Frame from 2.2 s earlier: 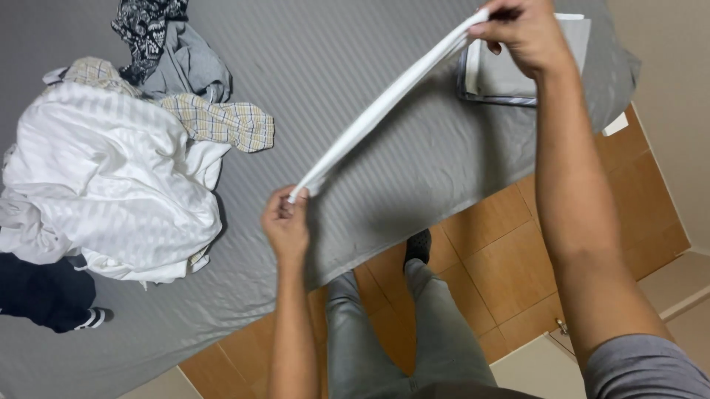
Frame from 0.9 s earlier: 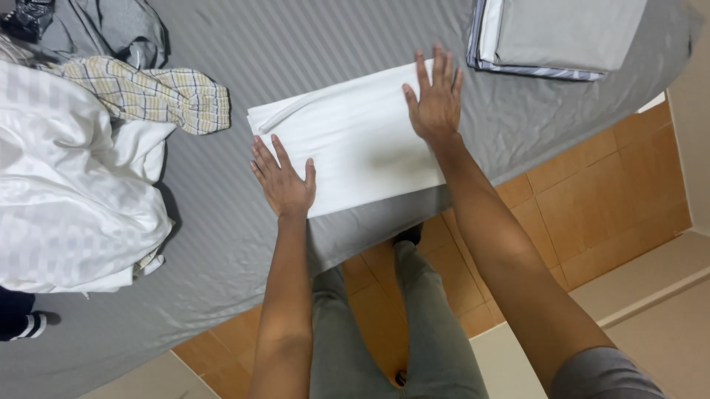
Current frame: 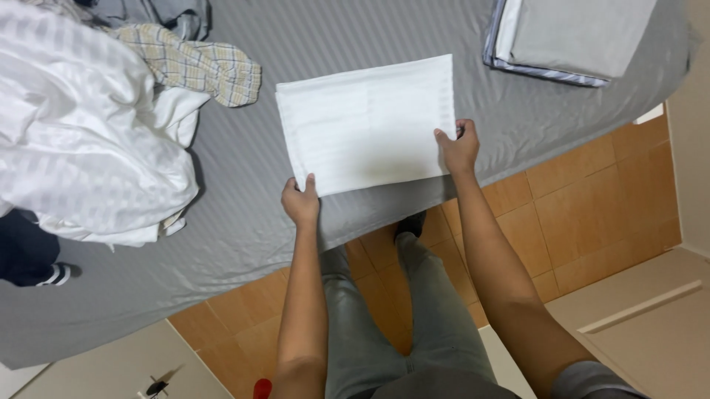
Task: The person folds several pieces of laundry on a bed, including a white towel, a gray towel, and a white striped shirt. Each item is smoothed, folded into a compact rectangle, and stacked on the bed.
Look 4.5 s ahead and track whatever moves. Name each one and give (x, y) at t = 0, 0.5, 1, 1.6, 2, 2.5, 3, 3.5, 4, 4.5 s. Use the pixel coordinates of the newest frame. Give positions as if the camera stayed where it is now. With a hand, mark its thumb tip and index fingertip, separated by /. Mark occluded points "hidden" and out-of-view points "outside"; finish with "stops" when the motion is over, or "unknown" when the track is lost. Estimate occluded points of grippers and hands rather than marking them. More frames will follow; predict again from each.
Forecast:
white striped pillowcase: (372, 124) (365, 119) (379, 115) (410, 97) (396, 103) (375, 110) (364, 130) (367, 132) (326, 155) (355, 135)
left hand: (310, 174)/(300, 179) (307, 185)/(306, 183) (353, 189)/(345, 190) (454, 166)/(449, 158) (381, 179)/(378, 176) (307, 181)/(302, 184) (290, 106)/(282, 109) (277, 112)/(275, 109) (231, 159)/(224, 160) (335, 61)/(326, 63)
right hand: (439, 128)/(455, 122) (291, 95)/(269, 67) (345, 70)/(343, 73) (434, 45)/(441, 27) (386, 44)/(389, 20) (325, 100)/(328, 106) (298, 204)/(295, 176) (318, 210)/(309, 182) (303, 239)/(296, 228) (394, 171)/(388, 164)

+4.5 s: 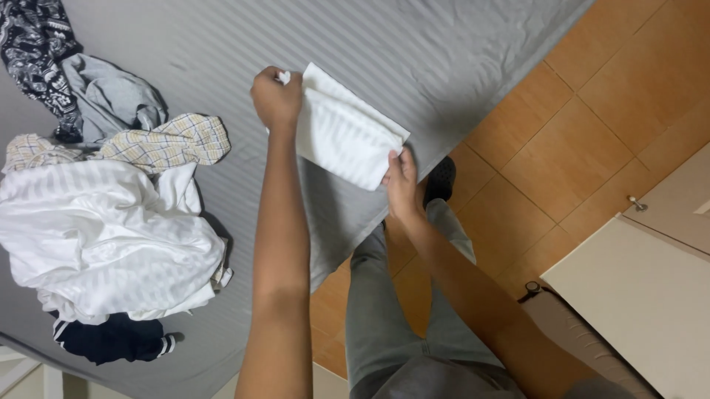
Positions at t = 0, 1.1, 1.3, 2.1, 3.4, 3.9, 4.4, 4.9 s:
white striped pillowcase: (342, 133) (445, 288) (446, 334) (335, 166) (327, 153) (325, 147) stops
left hand: (294, 73)/(287, 79) (389, 308)/(404, 272) (356, 292)/(356, 276) (330, 252)/(334, 238) (284, 172)/(288, 178) (277, 164)/(277, 166) (286, 155)/(279, 162) (292, 154)/(272, 158)
right hand: (393, 151)/(386, 146) (502, 311)/(481, 294) (534, 298)/(524, 285) (429, 208)/(417, 199) (374, 148)/(377, 149) (371, 142)/(377, 143) (370, 114)/(378, 119) (379, 131)/(387, 122)

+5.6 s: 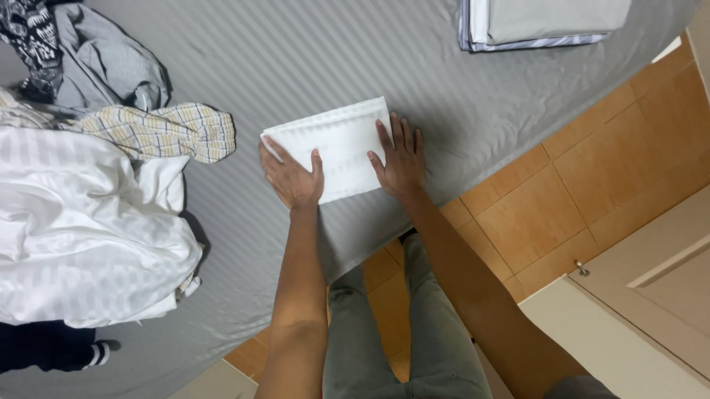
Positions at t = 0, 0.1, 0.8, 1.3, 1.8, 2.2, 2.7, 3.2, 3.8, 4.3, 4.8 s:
white striped pillowcase: (336, 151) (335, 151) (459, 235) (586, 124) outside stops
white striped pillowcase: (87, 227) (87, 227) (87, 227) (87, 227) (87, 227) (87, 227) (87, 227) (87, 227) (87, 227) (69, 246) outside
left hand: (314, 151)/(265, 137) (307, 150)/(260, 146) (389, 204)/(390, 198) (472, 107)/(462, 105) (403, 81)/(355, 76) (352, 222)/(324, 225) (357, 254)/(313, 235) (294, 285)/(250, 268) (39, 305)/outside outside outside
right hand: (369, 153)/(381, 119) (366, 143)/(390, 109) (509, 216)/(505, 190) (682, 109)/(685, 92) (574, 80)/(578, 85) (534, 156)/(544, 139) (417, 221)/(412, 174) (300, 303)/(259, 280) (238, 310)/(205, 283) (152, 347)/(120, 323) outside

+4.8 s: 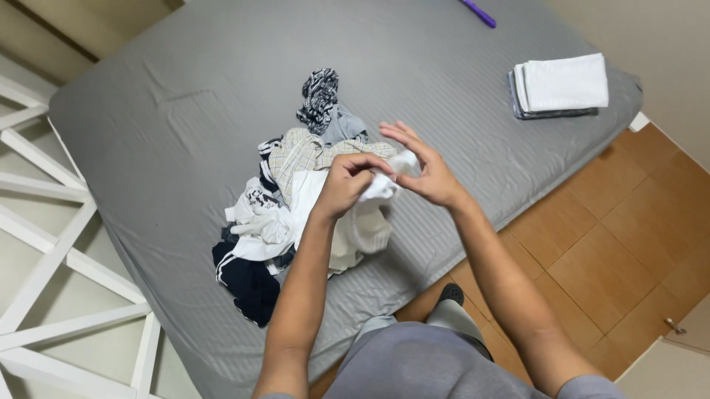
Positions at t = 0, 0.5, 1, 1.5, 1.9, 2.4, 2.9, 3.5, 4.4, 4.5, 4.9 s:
white striped pillowcase: (368, 211) (484, 205) (597, 137) (526, 131) (491, 136) (489, 50) (476, 47) outside (444, 163) (443, 165) (442, 179)
left hand: (368, 174)/(382, 170) (538, 136)/(529, 138) (646, 100)/(642, 55) (556, 89)/(563, 48) (502, 62)/(494, 67) outside outside outside (387, 246)/(382, 248) (387, 251)/(382, 252) (405, 196)/(396, 192)
right hand: (395, 178)/(383, 133) (542, 173)/(532, 160) (622, 117)/(624, 103) (590, 82)/(589, 82) (549, 114)/(552, 102) outside outside outside (538, 229)/(539, 231) (536, 233)/(538, 235) (521, 196)/(519, 194)

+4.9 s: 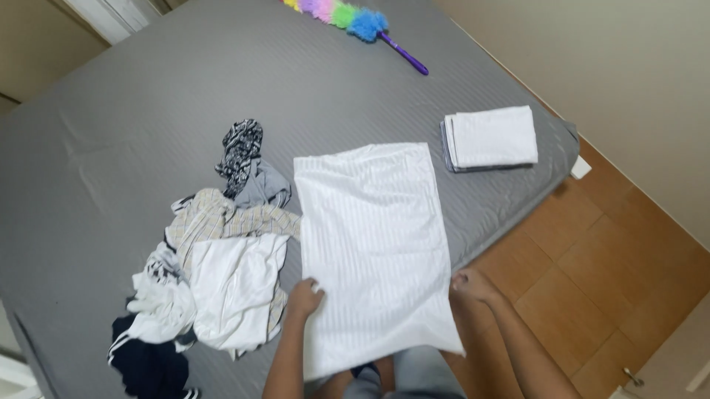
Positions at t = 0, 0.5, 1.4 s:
white striped pillowcase: (375, 257) (369, 245) (361, 248)
left hand: (322, 291)/(315, 283) (322, 190)/(326, 178) (302, 196)/(299, 193)
right hand: (455, 284)/(454, 280) (398, 183)/(395, 172) (419, 182)/(422, 177)

